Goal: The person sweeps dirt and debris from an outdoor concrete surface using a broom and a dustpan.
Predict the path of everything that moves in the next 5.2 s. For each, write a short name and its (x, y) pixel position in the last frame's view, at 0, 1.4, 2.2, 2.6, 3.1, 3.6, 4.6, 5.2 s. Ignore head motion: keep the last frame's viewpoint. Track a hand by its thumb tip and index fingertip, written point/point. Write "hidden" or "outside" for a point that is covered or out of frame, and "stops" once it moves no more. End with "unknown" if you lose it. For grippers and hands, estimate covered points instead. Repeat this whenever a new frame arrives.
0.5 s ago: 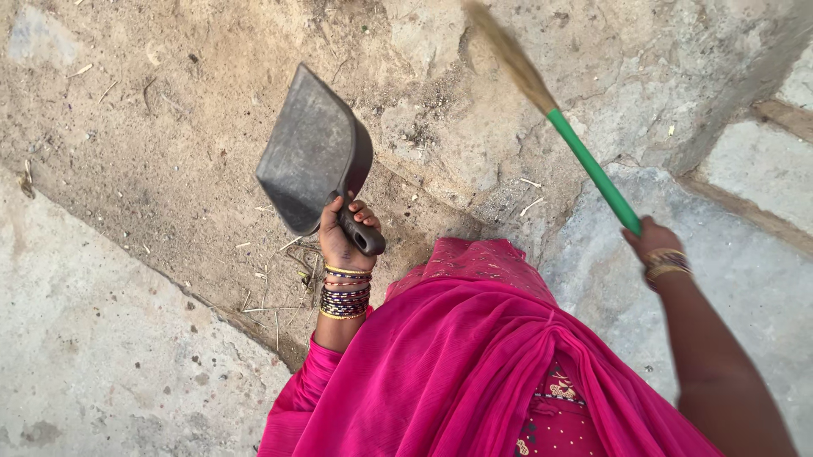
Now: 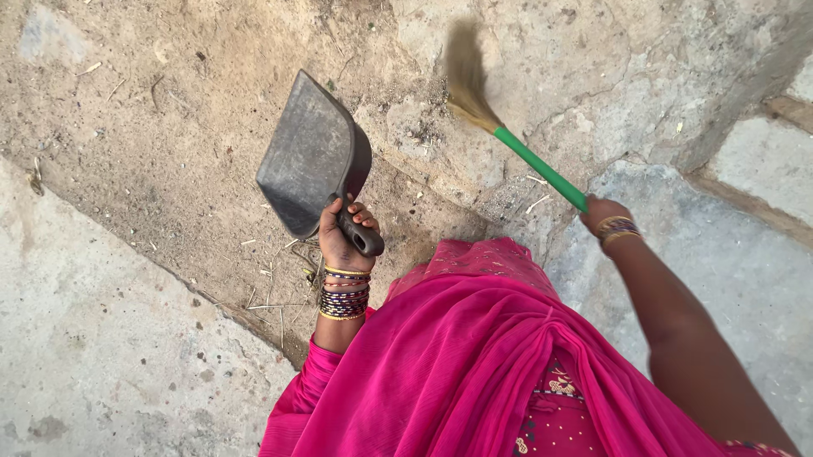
dark gray dustpan: (318, 159) (322, 176) (312, 180) (308, 176) (309, 174) (308, 166) (298, 174) (283, 182)
grass broom with green handle: (506, 136) (518, 162) (465, 203) (496, 169) (473, 191) (479, 194) (475, 133) (444, 131)
left hand: (337, 201)/(346, 196) (340, 218)/(350, 212) (330, 221)/(340, 215) (328, 217)/(337, 213) (329, 217)/(338, 213) (326, 210)/(337, 205) (318, 213)/(328, 208) (301, 223)/(311, 217)
right hand: (582, 212)/(588, 204) (599, 277)/(610, 262) (580, 274)/(578, 260) (601, 284)/(608, 266) (551, 275)/(556, 265) (603, 291)/(605, 275) (571, 218)/(575, 207) (580, 199)/(578, 186)

